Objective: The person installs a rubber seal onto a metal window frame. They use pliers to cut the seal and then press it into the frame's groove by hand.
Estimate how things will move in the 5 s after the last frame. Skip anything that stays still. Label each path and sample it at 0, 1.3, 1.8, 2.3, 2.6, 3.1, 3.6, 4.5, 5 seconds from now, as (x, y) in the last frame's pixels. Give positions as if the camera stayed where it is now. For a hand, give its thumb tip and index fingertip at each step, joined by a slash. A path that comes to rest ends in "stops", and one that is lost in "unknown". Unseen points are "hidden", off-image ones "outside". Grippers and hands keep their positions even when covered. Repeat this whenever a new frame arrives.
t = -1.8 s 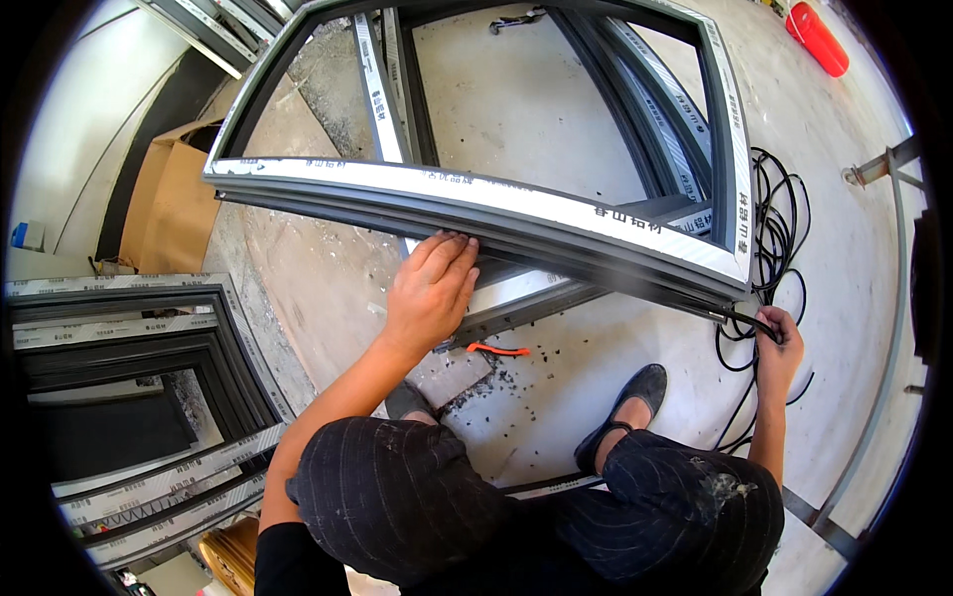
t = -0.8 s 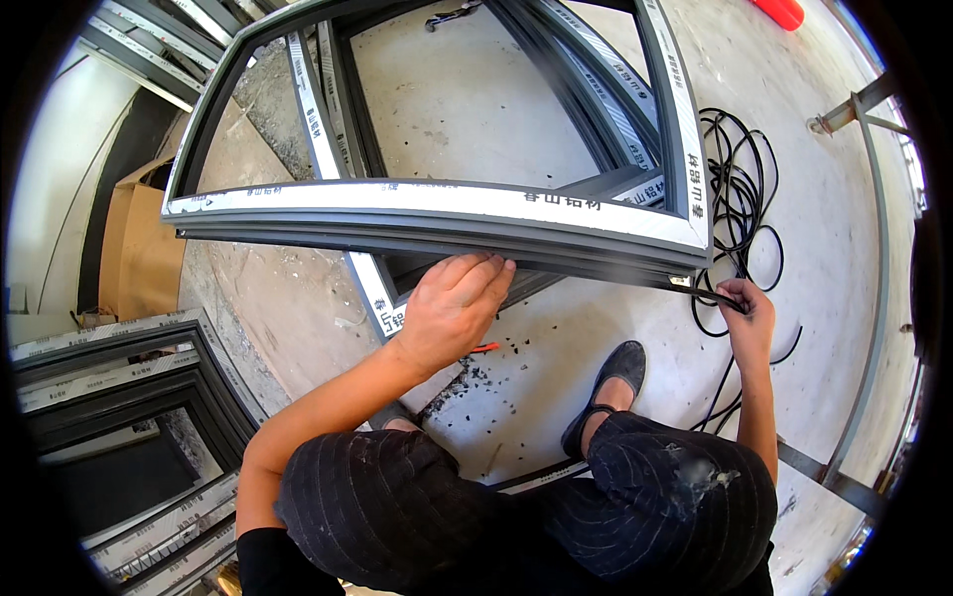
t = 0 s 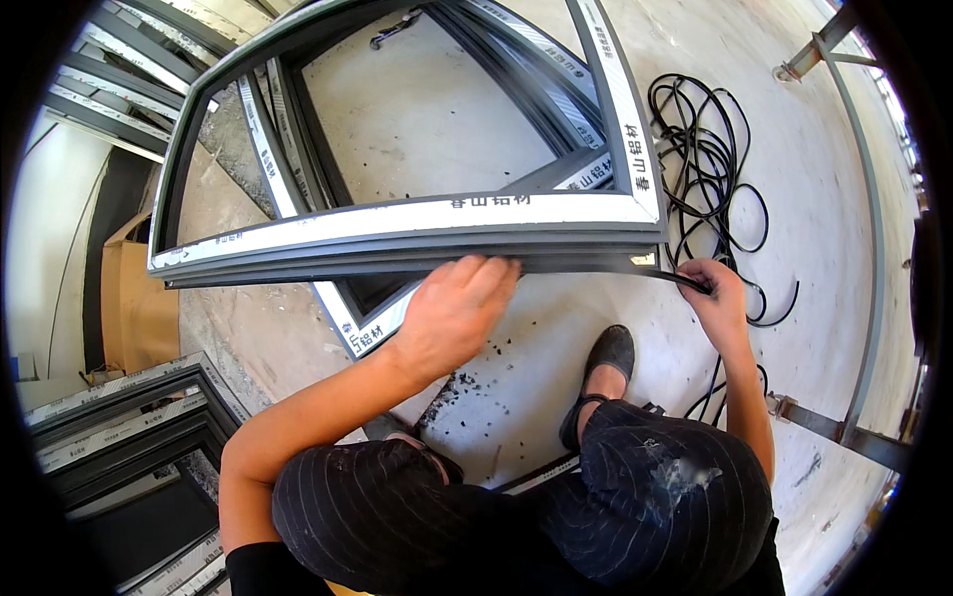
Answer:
grey metal window frame with white film: (417, 134) (441, 139) (429, 131) (374, 116) (379, 140) (384, 137) (338, 144) (329, 169) (329, 169)
black rubber seal strip: (681, 279) (665, 270) (694, 254) (667, 264) (667, 264) (667, 264) (416, 381) (383, 389) (422, 387)
left hand: (493, 302)/(510, 267) (560, 300)/(587, 265) (436, 298)/(450, 265) (357, 221)/(347, 192) (369, 250)/(372, 240) (250, 218)/(237, 204) (399, 406)/(417, 390) (343, 400)/(366, 397) (361, 392)/(386, 397)
right hand: (683, 282)/(685, 273) (672, 283)/(680, 289) (706, 224)/(710, 219) (574, 154)/(609, 148) (596, 243)/(631, 251) (382, 291)/(426, 294) (327, 295)/(368, 293) (457, 356)/(440, 335) (476, 377)/(467, 356)

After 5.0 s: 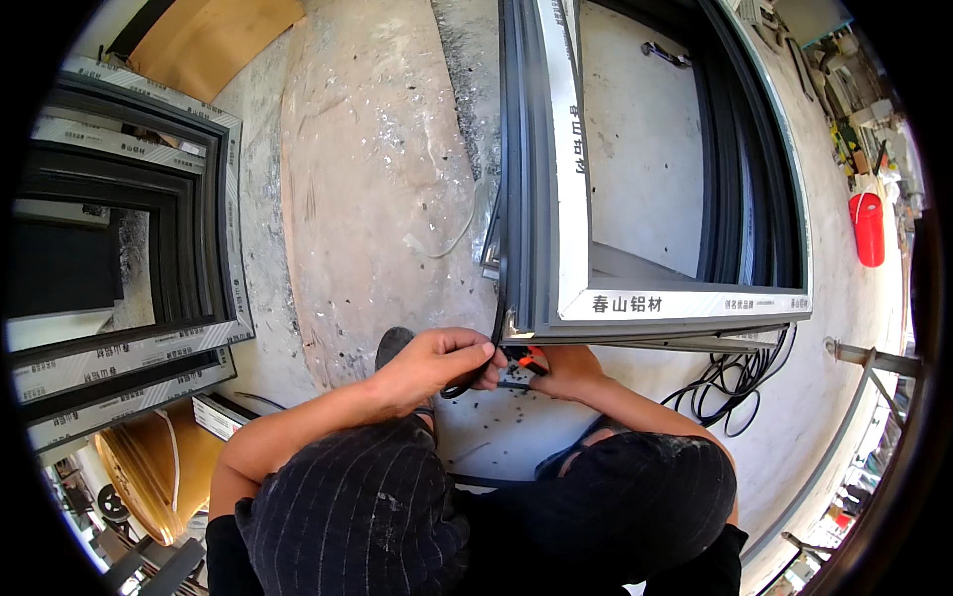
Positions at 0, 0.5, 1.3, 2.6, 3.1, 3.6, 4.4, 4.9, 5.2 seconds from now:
black rubber seal strip: (487, 358) (498, 355) (517, 333) (514, 335) (519, 339) (511, 333) (501, 290) stops
orange-handled cutting pliers: (524, 364) (562, 381) (558, 373) (492, 444) (548, 412) (743, 291) (608, 374) (566, 390) (555, 395)
left hand: (489, 344)/(501, 364) (494, 346)/(501, 362) (495, 347)/(497, 364) (503, 343)/(507, 361) (503, 345)/(509, 360) (502, 342)/(508, 358) (483, 328)/(488, 317) (499, 382)/(510, 368) (496, 380)/(502, 372)
right hand: (536, 383)/(534, 358) (594, 424)/(584, 382) (576, 405)/(553, 370) (482, 503)/(471, 451) (542, 455)/(534, 385) (703, 296)/(713, 204) (635, 352)/(588, 319) (595, 391)/(546, 315) (583, 392)/(530, 323)

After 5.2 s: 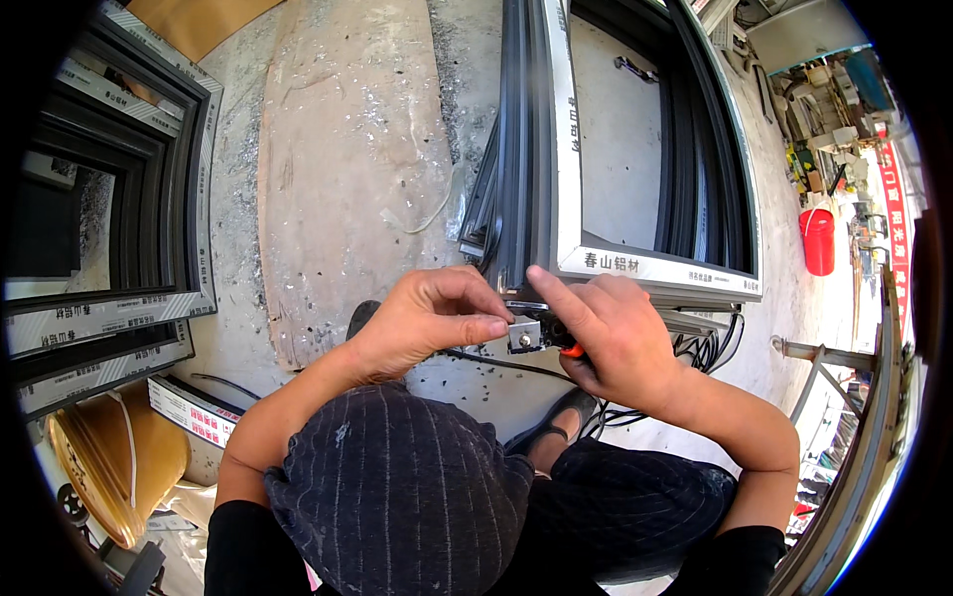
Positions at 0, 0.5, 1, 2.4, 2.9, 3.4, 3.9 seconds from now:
black rubber seal strip: (482, 268) (484, 267) (482, 271) (473, 282) (472, 284) (474, 296) (479, 310)
orange-handled cutting pliers: (560, 337) (555, 331) (562, 325) (550, 347) (539, 355) (536, 356) (532, 347)
left hand: (502, 327)/(505, 321) (497, 318)/(497, 311) (486, 309)/(489, 303) (489, 345)/(494, 331) (487, 340)/(488, 334) (501, 335)/(504, 311) (505, 336)/(501, 324)
right hand: (574, 345)/(539, 269) (573, 330)/(535, 275) (575, 327)/(532, 287) (564, 345)/(526, 300) (549, 372)/(526, 288) (540, 374)/(531, 360) (535, 364)/(536, 350)

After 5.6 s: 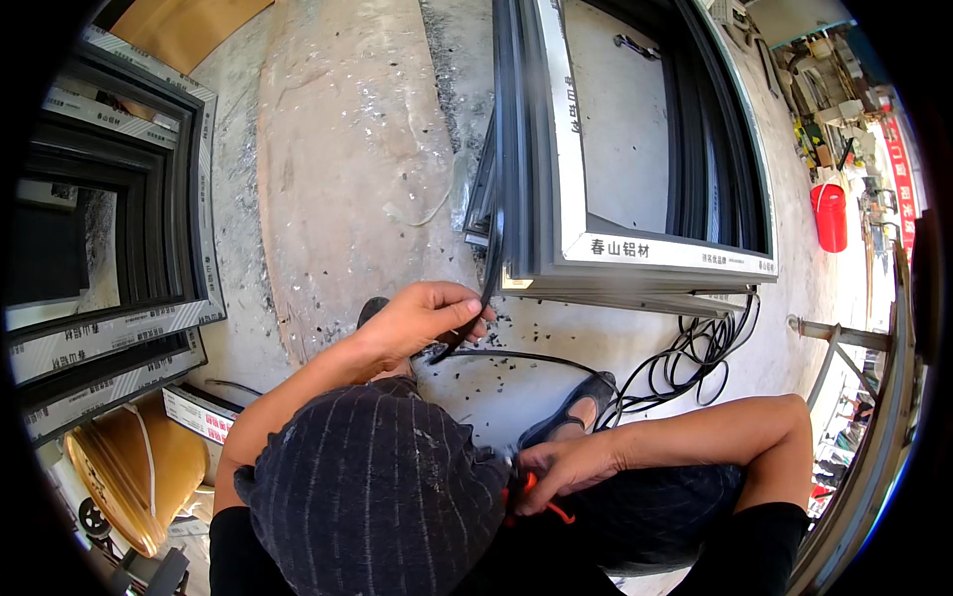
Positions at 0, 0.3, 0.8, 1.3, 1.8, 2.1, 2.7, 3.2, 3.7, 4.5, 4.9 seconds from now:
black rubber seal strip: (479, 313) (490, 317) (491, 312) (497, 298) (497, 296) (496, 300) (494, 317) (519, 325) (497, 321) (524, 309) (527, 299)
orange-handled cutting pliers: (529, 484) (542, 413) (561, 341) (561, 330) (563, 329) (558, 337) (540, 320) stops
left hand: (480, 301)/(489, 317) (495, 300)/(502, 320) (495, 300)/(499, 321) (495, 308)/(495, 323) (493, 309)/(486, 319) (493, 311)/(486, 325) (493, 308)/(498, 318) (496, 243)/(491, 249) (504, 233)/(499, 247) (501, 279)/(495, 291) (509, 297)/(504, 302)
right hand: (522, 507)/(490, 494) (526, 424)/(517, 429) (572, 382)/(550, 340) (566, 358)/(541, 303) (570, 350)/(539, 300) (564, 352)/(544, 314) (515, 378)/(507, 329) (527, 359)/(524, 354) (505, 357)/(491, 363) (551, 341)/(542, 320) (573, 322)/(555, 298)

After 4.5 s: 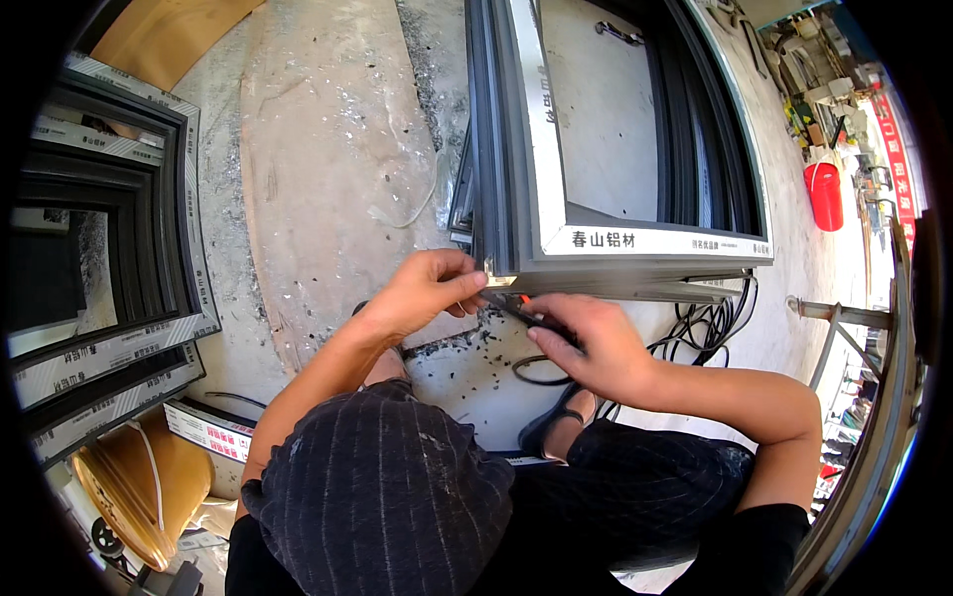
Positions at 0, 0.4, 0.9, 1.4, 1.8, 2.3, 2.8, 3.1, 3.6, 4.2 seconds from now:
grey metal window frame with white film: (618, 122) (618, 122) (618, 122) (617, 127) (601, 108) (578, 72) (616, 110) (619, 96) (615, 96) (620, 120)
black rubber seal strip: (509, 305) (512, 295) (512, 294) (534, 295) (536, 257) (401, 265) (410, 279) (416, 190) (428, 222) (532, 256)
left hand: (484, 277)/(480, 288) (492, 294)/(489, 299) (505, 290)/(501, 300) (480, 278)/(475, 279) (372, 229)/(372, 230) (368, 236)/(368, 235) (360, 233)/(362, 228) (375, 147)/(380, 159) (440, 248)/(440, 252) (488, 192)/(503, 217)
right hand: (537, 337)/(528, 316) (560, 316)/(540, 293) (553, 312)/(533, 294) (588, 327)/(579, 310) (668, 311)/(663, 285) (696, 199)/(711, 211) (682, 304)/(696, 319) (686, 260)/(694, 282) (695, 271)/(702, 262) (570, 322)/(561, 309)

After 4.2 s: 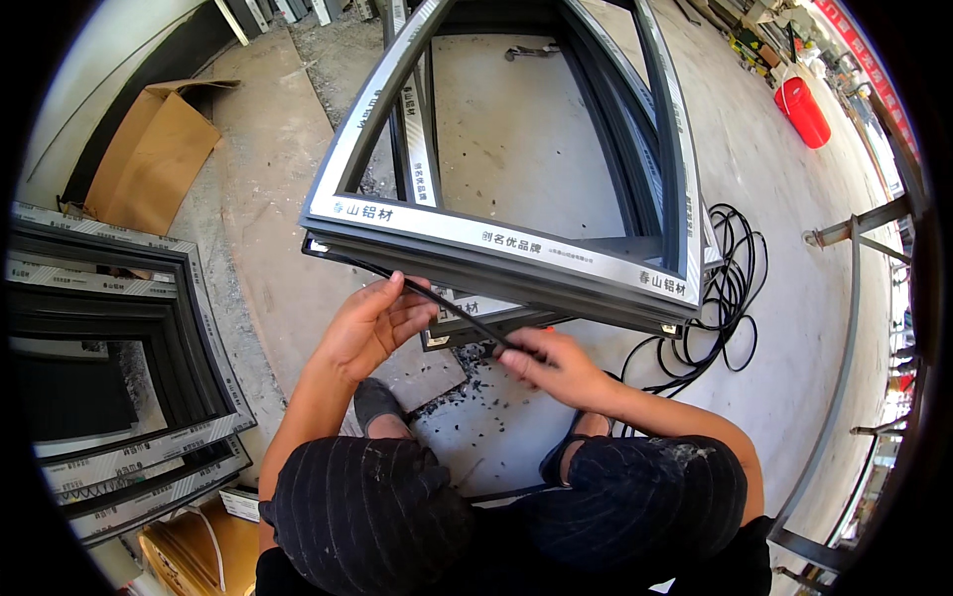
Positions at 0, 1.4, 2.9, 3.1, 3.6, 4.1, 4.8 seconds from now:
black rubber seal strip: (454, 310) (523, 335) (480, 353) (485, 354) (483, 352) (487, 360) (382, 269)
orange-handled cutting pliers: (500, 352) (500, 352) (505, 386) (512, 380) (511, 376) (518, 379) (514, 418)
left hand: (396, 270)/(422, 284) (515, 344)/(515, 331) (479, 362)/(467, 356) (481, 364)/(469, 358) (477, 363)/(465, 359) (481, 366)/(471, 362) (443, 282)/(439, 273)
right hand: (509, 359)/(506, 347) (532, 343)/(532, 336) (506, 419)/(493, 406) (505, 409)/(492, 392) (514, 397)/(510, 370) (518, 398)/(527, 389) (518, 320)/(502, 292)

